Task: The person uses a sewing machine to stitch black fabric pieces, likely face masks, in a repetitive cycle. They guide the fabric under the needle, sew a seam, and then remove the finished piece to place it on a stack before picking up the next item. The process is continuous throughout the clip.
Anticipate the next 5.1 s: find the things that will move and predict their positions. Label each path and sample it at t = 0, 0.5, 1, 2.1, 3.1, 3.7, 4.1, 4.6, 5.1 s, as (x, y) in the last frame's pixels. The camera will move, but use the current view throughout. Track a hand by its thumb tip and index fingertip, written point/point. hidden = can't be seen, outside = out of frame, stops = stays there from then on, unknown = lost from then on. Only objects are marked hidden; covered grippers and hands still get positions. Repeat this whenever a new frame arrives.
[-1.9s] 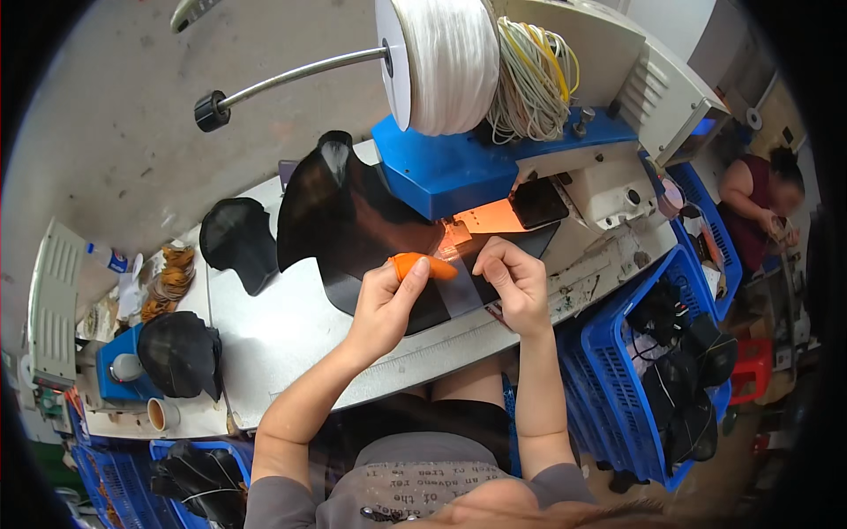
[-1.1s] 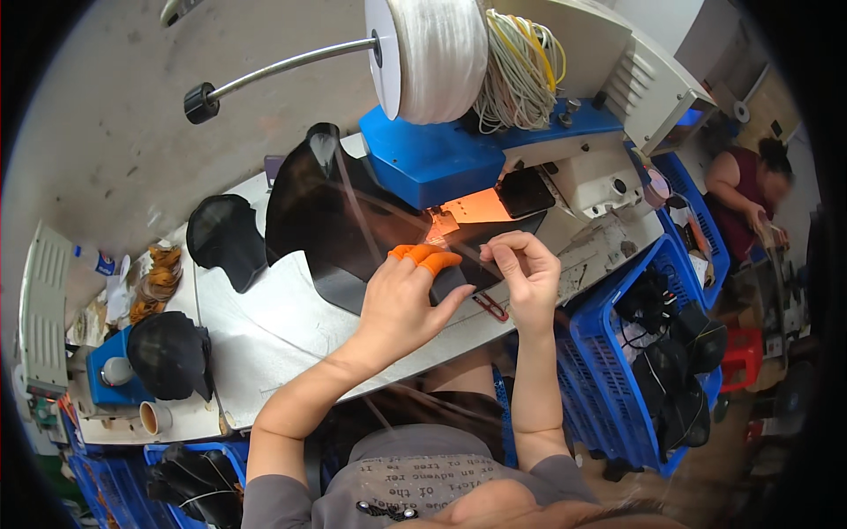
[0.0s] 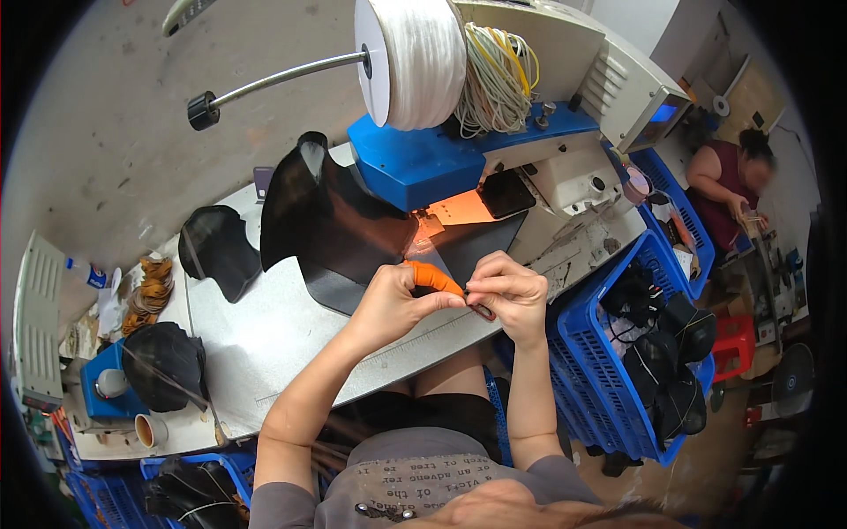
left hand: (464, 303)/(454, 299) (463, 325)/(447, 315) (458, 296)/(453, 298) (460, 293)/(458, 294) (456, 295)/(455, 295) stops
right hand: (461, 301)/(466, 286) (461, 318)/(455, 305) (497, 281)/(489, 296) (493, 289)/(486, 282) (482, 303)/(497, 299) (540, 273)/(522, 301) (540, 277)/(534, 308) (561, 343)/(572, 302) (539, 273)/(539, 248)

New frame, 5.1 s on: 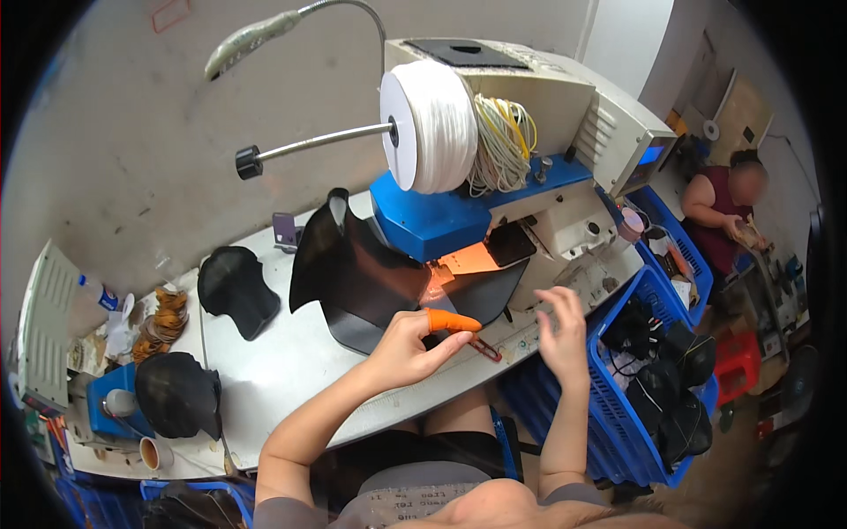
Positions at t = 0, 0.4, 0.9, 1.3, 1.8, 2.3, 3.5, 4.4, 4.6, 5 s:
black leather-like piece: (347, 272) (343, 259) (345, 269) (354, 269) (353, 265) (351, 266) (350, 304) (357, 297) (352, 296) (349, 291)
left hand: (468, 340)/(472, 332) (377, 293)/(397, 279) (385, 303)/(404, 283) (383, 303)/(405, 285) (379, 304)/(399, 286) (377, 294)/(402, 279) (401, 308)/(406, 286) (407, 302)/(400, 287) (398, 319)/(397, 294) (399, 326)/(409, 293)
right hand: (542, 316)/(542, 293) (441, 312)/(434, 297) (426, 308)/(426, 296) (431, 290)/(440, 275) (428, 292)/(435, 273) (431, 293)/(436, 277) (461, 296)/(460, 289) (461, 298)/(457, 289) (447, 304)/(439, 293) (447, 305)/(436, 298)

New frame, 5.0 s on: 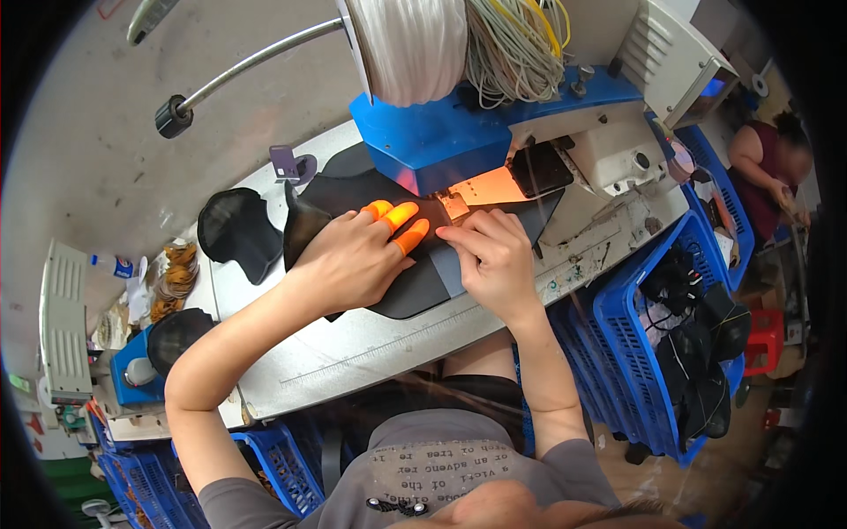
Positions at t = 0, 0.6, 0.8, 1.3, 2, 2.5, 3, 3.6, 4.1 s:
black leather-like piece: (339, 231) (332, 222) (327, 219) (324, 249) (325, 261) (331, 298) (330, 342) (382, 335) (388, 337)
left hand: (402, 267)/(413, 227) (393, 248)/(404, 219) (392, 238)/(409, 210) (398, 232)/(406, 203) (395, 245)/(387, 214) (414, 322)/(404, 282) (358, 375)/(366, 358) (398, 338)/(393, 331) (397, 327)/(399, 326)
right hand: (459, 241)/(445, 233) (468, 242)/(456, 233) (480, 244)/(469, 233) (480, 242)/(469, 234) (479, 242)/(469, 233) (480, 246)/(466, 235) (383, 369)/(371, 359) (409, 335)/(411, 330) (410, 327)/(410, 323)

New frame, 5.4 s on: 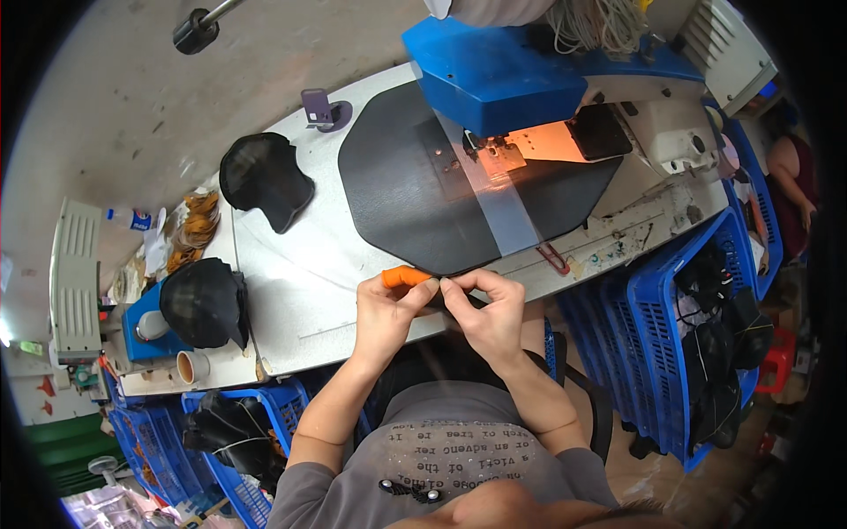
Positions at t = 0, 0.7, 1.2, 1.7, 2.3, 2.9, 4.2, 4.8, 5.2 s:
black leather-like piece: (430, 304) (452, 311) (442, 328) (159, 300) (179, 302) stops
black leather-like piece: (265, 177) (265, 177) (265, 177) (265, 177) (264, 174) (289, 174) (373, 126) (374, 94) (371, 101)
left hand: (431, 281)/(434, 280) (417, 291)/(414, 282) (407, 312)/(415, 282) (212, 321)/(200, 301) (304, 215)/(294, 195) (293, 177)/(288, 178) (453, 186)/(462, 158) (441, 171)/(451, 146) (441, 172)/(448, 151)
right hand: (445, 282)/(446, 285) (482, 309)/(490, 298) (473, 305)/(478, 298) (484, 241)/(485, 238) (482, 239)/(482, 236) (477, 241)/(479, 237) (489, 163)/(493, 159) (511, 178)/(514, 175) (519, 195)/(521, 187)

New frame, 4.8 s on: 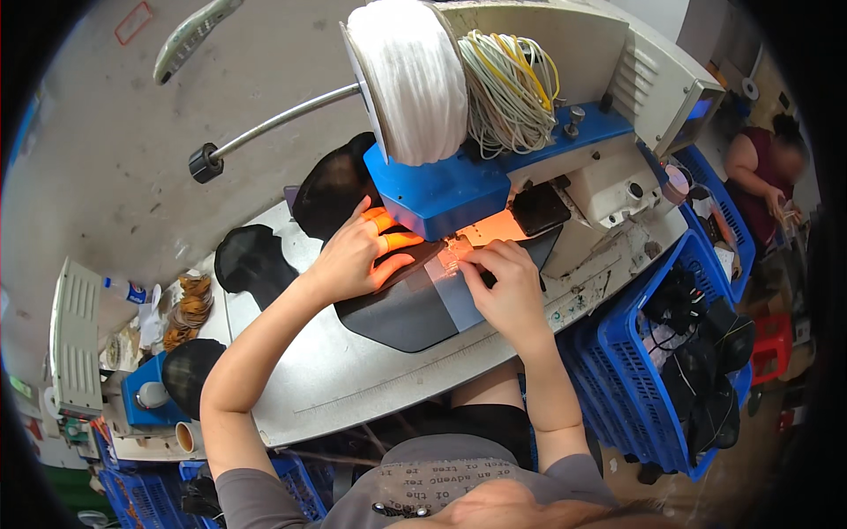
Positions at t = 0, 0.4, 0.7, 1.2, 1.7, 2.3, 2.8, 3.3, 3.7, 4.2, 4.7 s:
black leather-like piece: (347, 201) (344, 207) (342, 225) (375, 276) (358, 251) (357, 287) (349, 284) (345, 349) (366, 363) (392, 383) (384, 390)
left hand: (408, 262)/(415, 239) (407, 263)/(413, 243) (413, 262)/(411, 244) (399, 292)/(424, 270) (403, 273)/(409, 246) (416, 269)/(404, 251) (405, 293)/(395, 262) (395, 402)/(397, 371) (375, 396)/(379, 380) (377, 386)/(384, 375) (365, 395)/(376, 382)
right hand: (466, 263)/(469, 259) (474, 276)/(475, 270) (473, 276)/(474, 270) (471, 274)/(473, 270) (473, 275)/(473, 272) (473, 276)/(473, 269) (474, 275)/(475, 270) (434, 375)/(414, 365) (402, 385)/(406, 373) (420, 371)/(411, 366) (413, 359)/(408, 374)

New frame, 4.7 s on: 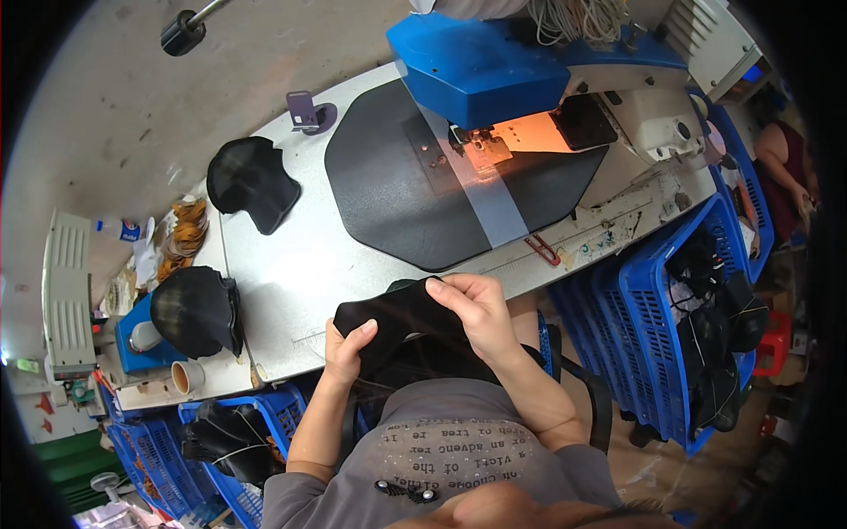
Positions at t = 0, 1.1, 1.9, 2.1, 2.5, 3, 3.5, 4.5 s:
black leather-like piece: (394, 317) (394, 317) (217, 281) (189, 315) stops
black leather-like piece: (251, 181) (251, 181) (251, 181) (251, 181) (251, 181) (258, 185) (317, 171) (365, 117)
left hand: (372, 323)/(385, 308) (372, 328)/(383, 319) (219, 349)/(208, 327) (233, 327)/(214, 306) (304, 220)/(294, 191) (305, 209)/(303, 208) (421, 230)/(414, 216) (438, 195)/(452, 162)
right hand: (431, 281)/(423, 299) (424, 281)/(425, 304) (444, 276)/(432, 258) (466, 233)/(456, 222) (474, 233)/(464, 224) (468, 237)/(458, 229) (459, 223)/(462, 214) (477, 160)/(481, 155)

